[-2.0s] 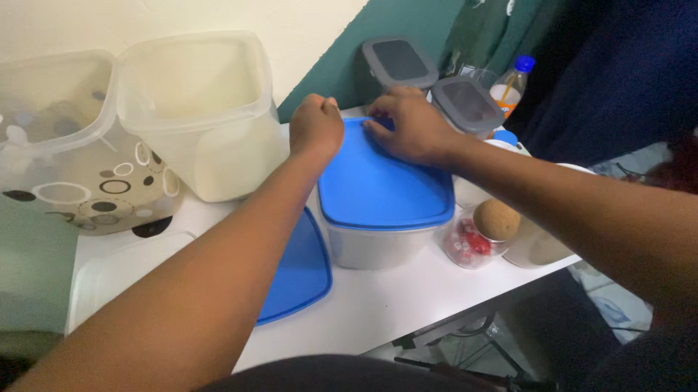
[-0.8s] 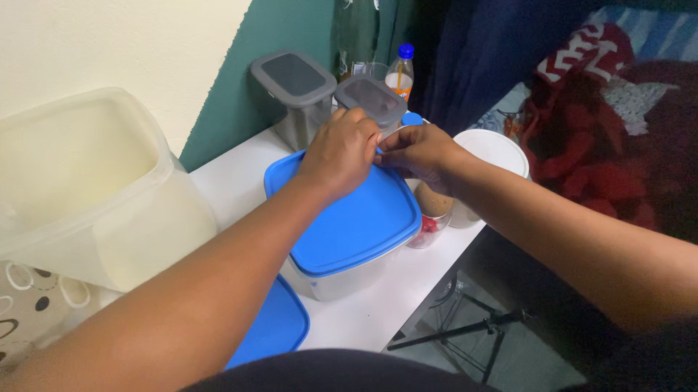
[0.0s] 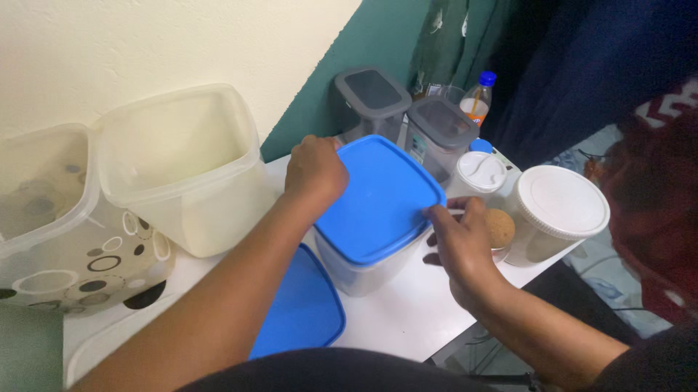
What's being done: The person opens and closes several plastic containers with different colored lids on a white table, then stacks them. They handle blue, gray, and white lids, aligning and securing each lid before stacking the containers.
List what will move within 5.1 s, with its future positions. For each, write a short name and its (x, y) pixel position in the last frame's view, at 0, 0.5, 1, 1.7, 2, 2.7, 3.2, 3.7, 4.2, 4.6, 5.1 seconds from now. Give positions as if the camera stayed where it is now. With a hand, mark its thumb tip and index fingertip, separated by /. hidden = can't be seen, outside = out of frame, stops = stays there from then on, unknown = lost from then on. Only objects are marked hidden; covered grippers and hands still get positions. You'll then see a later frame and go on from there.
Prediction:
small blue square lid: (376, 199) (373, 213) (364, 217) (337, 147) (255, 129) (234, 190) (367, 265) (331, 267) (293, 294) (294, 290) (283, 282)
clear square container with packets: (376, 267) (366, 281) (360, 288) (377, 231) (364, 197) (302, 142) stops
large blue lid: (300, 305) (300, 305) (300, 305) (300, 305) (300, 305) (300, 305) (300, 305) (300, 305) (249, 339) (240, 338) (193, 357)
left hand: (337, 156)/(338, 148) (441, 167)/(428, 165) (437, 177)/(419, 173) (350, 18)/(335, 45) (154, 23)/(173, 71) (288, 163)/(239, 184) (379, 325)/(364, 309) (336, 331)/(325, 316) (232, 391)/(229, 368) (231, 383)/(209, 359) (256, 391)/(197, 362)
right hand: (436, 208)/(447, 208) (437, 182)/(419, 183) (430, 183)/(422, 182) (432, 177)/(442, 185) (408, 184)/(410, 202) (361, 160)/(329, 194) (428, 249)/(414, 255) (392, 264)/(382, 262) (345, 300)/(345, 293) (344, 299)/(346, 299) (337, 265)/(336, 266)

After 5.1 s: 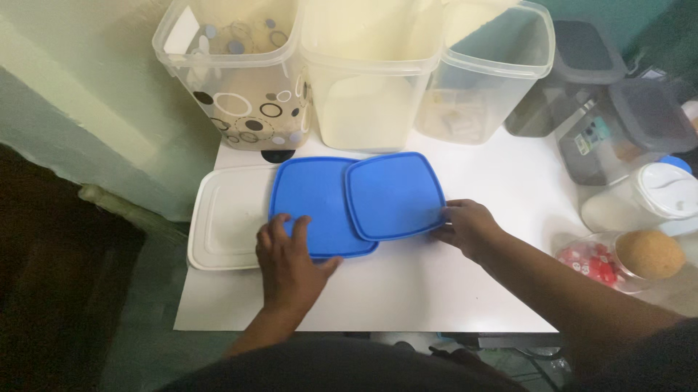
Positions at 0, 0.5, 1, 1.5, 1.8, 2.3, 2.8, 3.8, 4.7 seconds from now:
small blue square lid: (396, 196) (420, 204) stops
large blue lid: (320, 207) (333, 202) (367, 231) stops
gray-rimmed rectangular lid: (583, 50) (583, 50) (583, 50) (590, 35) (587, 44) (587, 101) (580, 140) (548, 167) (545, 165)
gray container with green contents: (543, 106) (543, 106) (543, 106) (555, 94) (552, 102) (542, 154) (538, 201) (525, 214) (522, 219)
left hand: (335, 266)/(304, 218) (376, 255)/(378, 210) (467, 177)/(503, 141) (468, 112)/(521, 59) (465, 117)/(521, 61) (463, 118)/(515, 62) (550, 144)/(556, 117) (572, 107)/(547, 103) (591, 88)/(562, 95)
right hand: (443, 210)/(439, 211) (483, 226)/(486, 218) (601, 103)/(600, 61) (604, 85)/(595, 54) (580, 90)/(582, 81) (567, 162)/(570, 149) (569, 210)/(572, 196) (565, 225)/(574, 209) (639, 157)/(648, 142)

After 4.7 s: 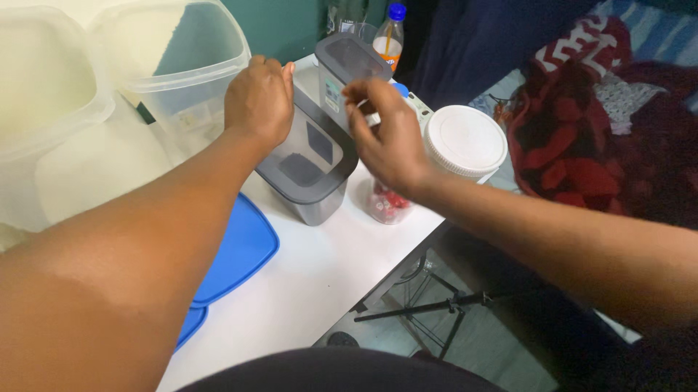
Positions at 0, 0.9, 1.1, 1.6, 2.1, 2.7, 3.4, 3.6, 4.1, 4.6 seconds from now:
gray-rimmed rectangular lid: (305, 147) (301, 153) (301, 154) (301, 140) (257, 141) (210, 243) (276, 240) (276, 240) (240, 207) (265, 191)
gray container with green contents: (316, 205) (313, 209) (311, 214) (306, 209) (313, 199) (287, 135) (281, 133) (276, 132) (262, 116) (278, 90)
left hand: (291, 67)/(278, 81) (294, 64)/(281, 77) (296, 62)/(285, 77) (305, 48)/(289, 58) (198, 38)/(190, 65) (202, 204)/(179, 192) (290, 239)/(299, 240) (286, 238)/(294, 245) (286, 231)/(294, 226) (314, 215)/(318, 217)
right hand: (346, 114)/(345, 98) (312, 103)/(314, 117) (312, 103)/(307, 106) (316, 106)/(317, 112) (309, 111)/(313, 116) (287, 107)/(291, 86) (324, 138)/(315, 132) (318, 121)/(310, 116) (312, 112)/(295, 85) (330, 139)/(317, 118)

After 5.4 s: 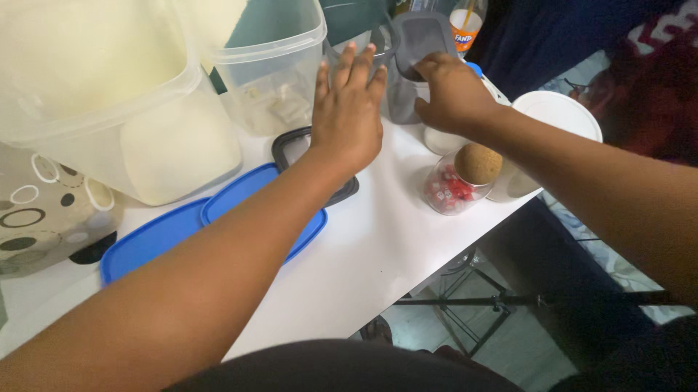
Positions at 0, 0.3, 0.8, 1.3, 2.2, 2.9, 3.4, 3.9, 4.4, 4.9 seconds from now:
gray-rimmed rectangular lid: (423, 40) (430, 51) (432, 53) (416, 95) (374, 199) (360, 265) (366, 269) (367, 272) (332, 218) (352, 154)
gray container with label: (406, 98) (412, 107) (407, 113) (403, 157) (365, 256) (358, 299) (360, 300) (382, 288) (380, 208) (415, 119)
left hand: (364, 116)/(379, 72) (357, 111)/(368, 66) (355, 117)/(366, 85) (370, 120)/(371, 98) (374, 154)/(379, 141) (403, 230)/(396, 202) (412, 229)/(406, 200) (404, 237)/(396, 202) (355, 163)/(322, 162) (351, 174)/(343, 164)
right hand: (422, 102)/(418, 68) (427, 112)/(411, 84) (424, 104)/(411, 71) (423, 148)/(401, 128) (419, 196)/(401, 145) (384, 277)/(358, 229) (389, 271)/(361, 225) (402, 263)/(363, 185) (405, 191)/(408, 163) (441, 90)/(451, 102)

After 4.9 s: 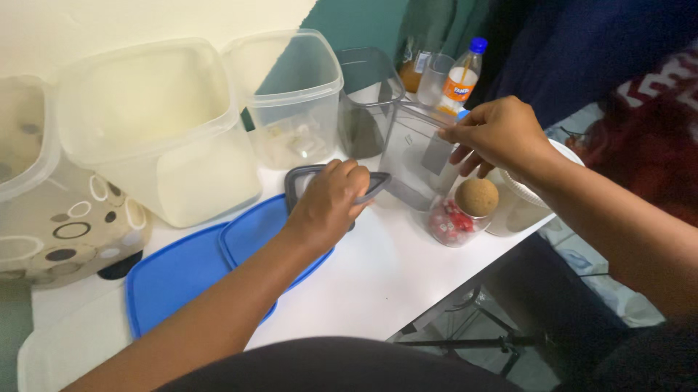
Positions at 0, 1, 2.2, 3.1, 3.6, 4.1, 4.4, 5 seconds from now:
gray-rimmed rectangular lid: (365, 185) (362, 177) (362, 170) (346, 177) stops
gray container with label: (421, 156) (408, 128) (409, 118) stops
small round white lid: hidden hidden (464, 137) (395, 207) (396, 217) (396, 215) (398, 216) (402, 211)
small clear jar of white powder: (457, 168) (457, 168) (450, 164) (392, 233) (385, 252) (393, 242) (394, 244) (383, 241)
left hand: (363, 202)/(357, 193) (363, 212)/(372, 212) (351, 210)/(365, 209) (397, 237)/(406, 179) (400, 248)/(416, 207) (411, 238)/(409, 196) (417, 237)/(405, 192) (394, 242)/(413, 195)
right hand: (443, 133)/(453, 142) (418, 114)/(419, 118) (448, 170)/(452, 128) (391, 248)/(401, 176) (377, 256)/(383, 223) (373, 251)/(387, 207) (376, 257)/(391, 201) (389, 249)/(398, 197)

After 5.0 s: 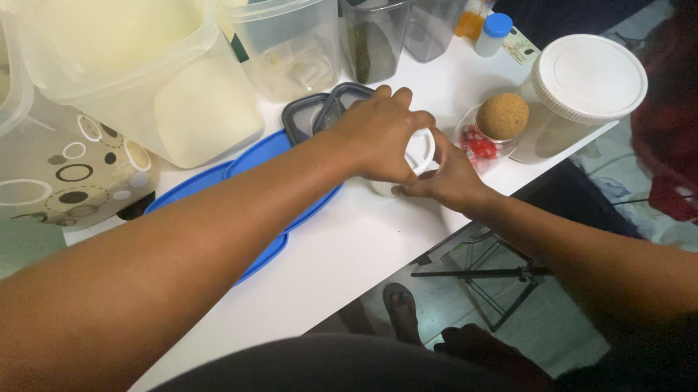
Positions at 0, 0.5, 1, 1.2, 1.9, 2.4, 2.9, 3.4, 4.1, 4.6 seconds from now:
small round white lid: (414, 148) (407, 103) (349, 89) (351, 93) (394, 104) (408, 94) (399, 87) stops
small clear jar of white powder: (393, 183) (411, 147) (422, 90) (429, 64) (448, 61) (464, 41) stops
round cork ball stopper: (503, 115) (503, 115) (503, 115) (503, 115) (503, 115) (497, 118) (444, 89) (384, 119) (397, 111) (397, 111)
glass jar with red candies: (479, 144) (479, 144) (479, 144) (479, 144) (479, 144) (479, 144) (479, 144) (479, 144) (485, 128) (466, 93)
large jar with white screw lid: (576, 95) (576, 95) (576, 95) (576, 95) (576, 95) (576, 95) (576, 95) (576, 95) (562, 94) (545, 116)
left hand: (404, 183)/(428, 127) (435, 122)/(396, 78) (358, 76)/(345, 85) (359, 85)/(346, 101) (409, 121)/(364, 93) (415, 119)/(390, 69) (385, 124)/(375, 75) (368, 156)/(359, 110) (487, 162)/(481, 90) (454, 118)/(464, 56)
right hand: (399, 191)/(410, 131) (387, 173)/(424, 128) (396, 108)/(457, 91) (392, 92)/(451, 82) (435, 89)/(441, 57) (487, 116)/(472, 106) (453, 116)/(438, 75) (391, 140)/(380, 101) (534, 107)/(617, 26) (517, 138)/(586, 62)

